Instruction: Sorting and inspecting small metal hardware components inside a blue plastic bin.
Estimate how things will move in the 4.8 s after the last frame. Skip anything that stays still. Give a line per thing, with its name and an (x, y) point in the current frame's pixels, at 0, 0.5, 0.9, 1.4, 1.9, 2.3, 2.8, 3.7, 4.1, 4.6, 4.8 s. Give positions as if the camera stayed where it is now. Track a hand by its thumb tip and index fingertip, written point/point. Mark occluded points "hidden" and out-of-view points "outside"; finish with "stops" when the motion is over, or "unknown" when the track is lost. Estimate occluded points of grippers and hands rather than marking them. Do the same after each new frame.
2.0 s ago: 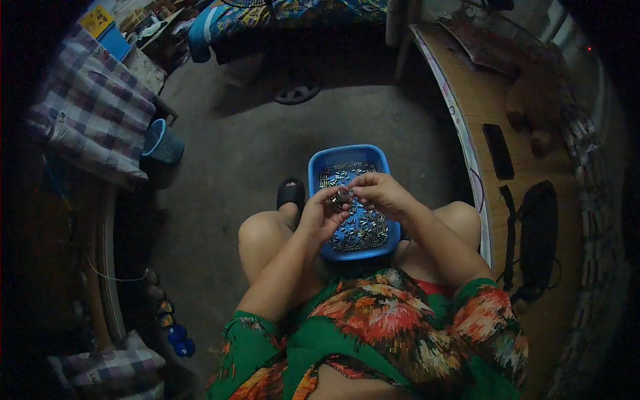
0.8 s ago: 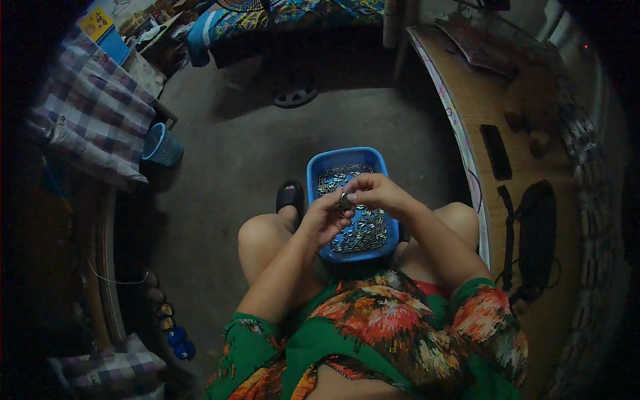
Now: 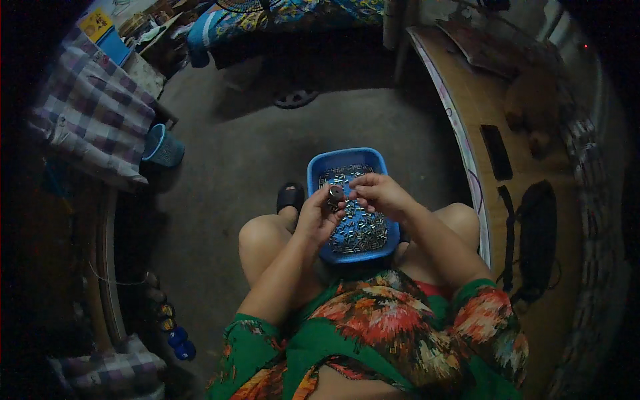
left hand: (325, 185)/(335, 190) (329, 186)/(339, 193) (333, 188)/(342, 194) (335, 189)/(342, 194) (331, 184)/(342, 193) (342, 196)/(345, 202) (331, 188)/(342, 193) (328, 191)/(338, 193) (332, 187)/(342, 189) (335, 190)/(342, 194) (337, 190)/(344, 195)
right hand: (357, 187)/(352, 186) (357, 187)/(353, 187) (352, 191)/(351, 192) (350, 192)/(350, 194) (346, 196)/(341, 191) (348, 197)/(345, 197) (347, 191)/(348, 188) (353, 191)/(350, 192) (354, 191)/(351, 188) (350, 196)/(350, 194) (349, 196)/(349, 192)

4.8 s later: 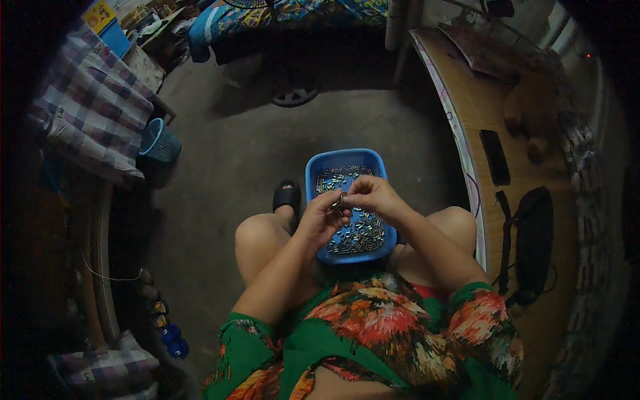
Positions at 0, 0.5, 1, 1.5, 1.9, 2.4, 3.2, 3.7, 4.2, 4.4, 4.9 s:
left hand: (336, 191)/(343, 196) (335, 189)/(345, 195) (328, 187)/(335, 189) (324, 185)/(335, 188) (325, 186)/(335, 189) (332, 189)/(340, 193) (335, 190)/(341, 196) (337, 190)/(346, 196) (330, 188)/(339, 191) stops
right hand: (348, 197)/(348, 193) (348, 198)/(345, 192) (356, 190)/(351, 185) (355, 194)/(351, 200) (357, 185)/(352, 186) (354, 192)/(351, 189) (350, 197)/(350, 194) (349, 200)/(346, 194) (351, 196)/(347, 189) (357, 190)/(351, 186) (357, 184)/(354, 191)

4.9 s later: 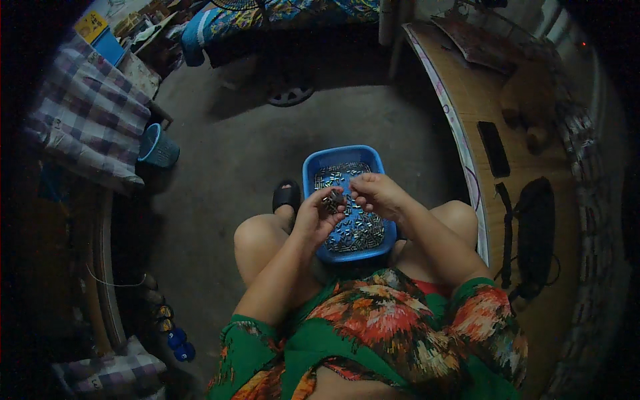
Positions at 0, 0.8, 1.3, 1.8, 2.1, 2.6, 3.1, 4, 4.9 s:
right hand: (353, 182)/(351, 188) (347, 192)/(348, 192) (345, 193)/(345, 190) (347, 193)/(344, 191) (348, 191)/(344, 190) (346, 190)/(344, 191) (346, 196)/(340, 194) (353, 182)/(350, 184) (345, 195)/(345, 193)

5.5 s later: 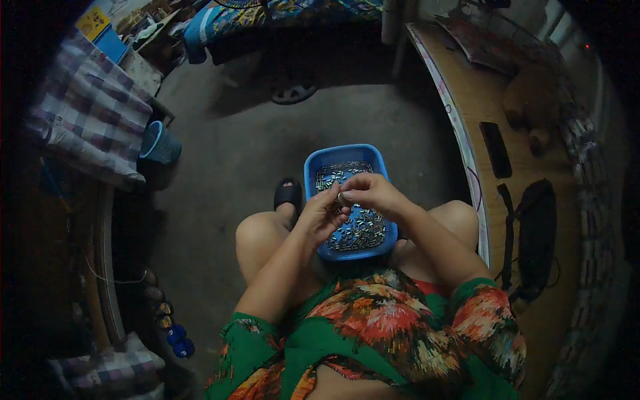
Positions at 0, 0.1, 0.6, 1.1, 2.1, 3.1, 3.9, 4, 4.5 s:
right hand: (347, 195)/(345, 191) (348, 195)/(346, 191) (350, 188)/(346, 183) (355, 184)/(354, 186) (353, 189)/(349, 185) (350, 193)/(350, 188) stops

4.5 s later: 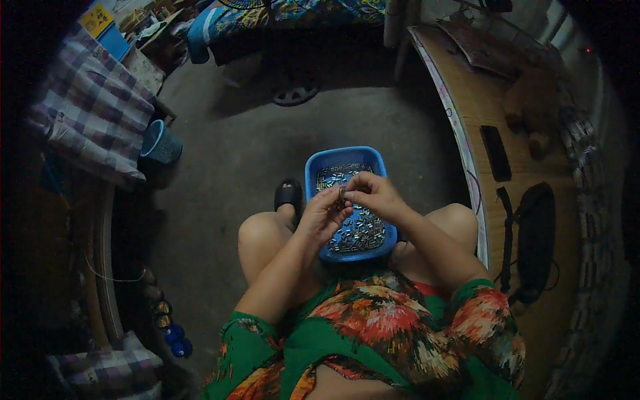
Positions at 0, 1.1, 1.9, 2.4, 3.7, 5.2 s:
left hand: (335, 188)/(343, 187) (330, 185)/(342, 186) (334, 187)/(344, 189) (335, 186)/(346, 190) (319, 179)/(335, 188) (333, 185)/(344, 192)
right hand: (350, 194)/(348, 189) (354, 190)/(353, 184) (352, 193)/(349, 188) (350, 196)/(346, 188) (359, 182)/(352, 185) (349, 196)/(347, 189)

